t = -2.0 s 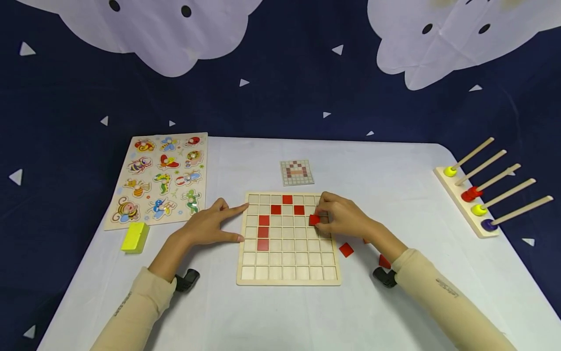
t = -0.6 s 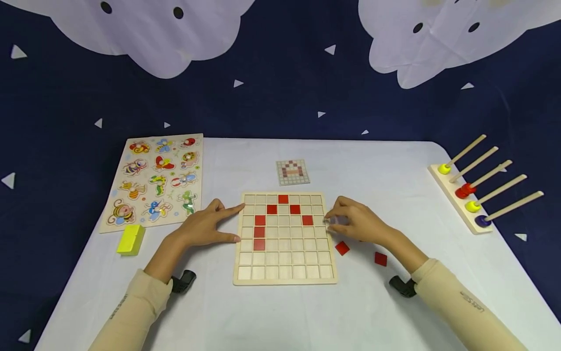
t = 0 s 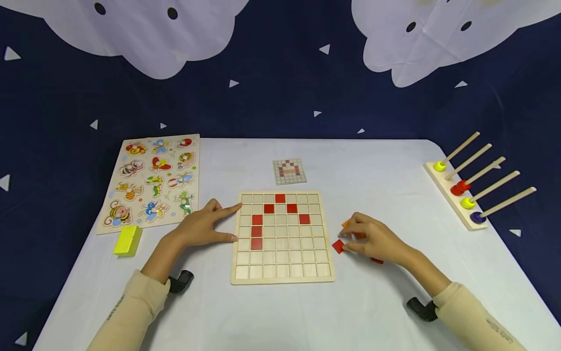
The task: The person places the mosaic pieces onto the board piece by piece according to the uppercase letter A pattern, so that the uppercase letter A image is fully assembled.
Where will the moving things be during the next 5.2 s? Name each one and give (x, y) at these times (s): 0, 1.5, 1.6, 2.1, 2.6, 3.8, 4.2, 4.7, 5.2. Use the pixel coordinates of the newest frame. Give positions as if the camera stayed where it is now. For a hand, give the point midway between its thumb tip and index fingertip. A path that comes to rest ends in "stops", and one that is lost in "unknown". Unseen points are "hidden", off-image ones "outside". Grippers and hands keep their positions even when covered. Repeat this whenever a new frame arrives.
red square mosaic tile: (338, 247) (332, 239) (328, 238) (311, 232) (306, 230) stops
right hand: (343, 244) (335, 243) (330, 242) (314, 235) (307, 231) (315, 233) (350, 244) (375, 259) (379, 261)

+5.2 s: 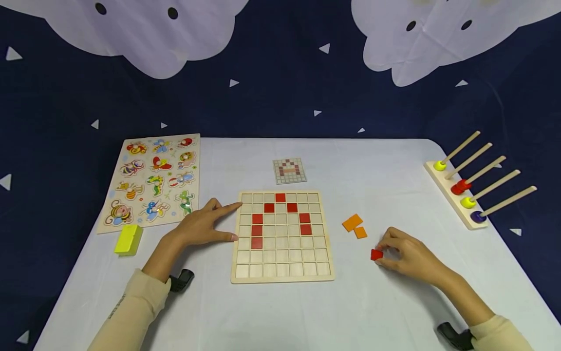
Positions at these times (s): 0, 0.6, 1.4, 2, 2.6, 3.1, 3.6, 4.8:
red square mosaic tile: (376, 254) (356, 250) (313, 242) (305, 241) stops
orange square mosaic tile: (360, 232) (360, 232) (360, 232) (360, 232) (360, 232) (360, 232) (359, 233) (335, 233)
right hand: (379, 260) (359, 254) (315, 246) (308, 245) (322, 241) (361, 240) (363, 237) (340, 237)

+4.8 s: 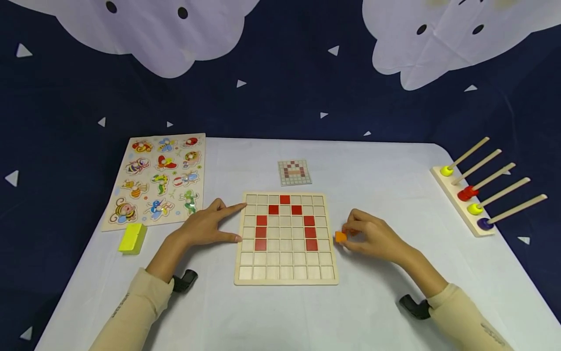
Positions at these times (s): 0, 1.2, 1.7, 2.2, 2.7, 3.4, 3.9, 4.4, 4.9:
orange square mosaic tile: (340, 237) (286, 233) (278, 233) (274, 231) stops
orange square mosaic tile: (353, 228) (353, 228) (353, 228) (353, 228) (353, 228) (353, 228) (353, 231) (342, 228) (311, 226)
right hand: (344, 241) (289, 235) (279, 235) (277, 235) (282, 232) (350, 230) (357, 234) (345, 231) (313, 229)

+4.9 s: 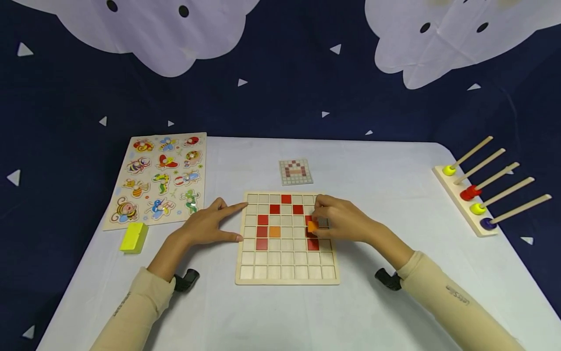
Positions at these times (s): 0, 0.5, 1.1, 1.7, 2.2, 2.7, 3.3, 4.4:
orange square mosaic tile: (312, 226) (291, 230) stops
right hand: (315, 229) (293, 233) (288, 233) (312, 224) (356, 226) (365, 227) (365, 233) unknown

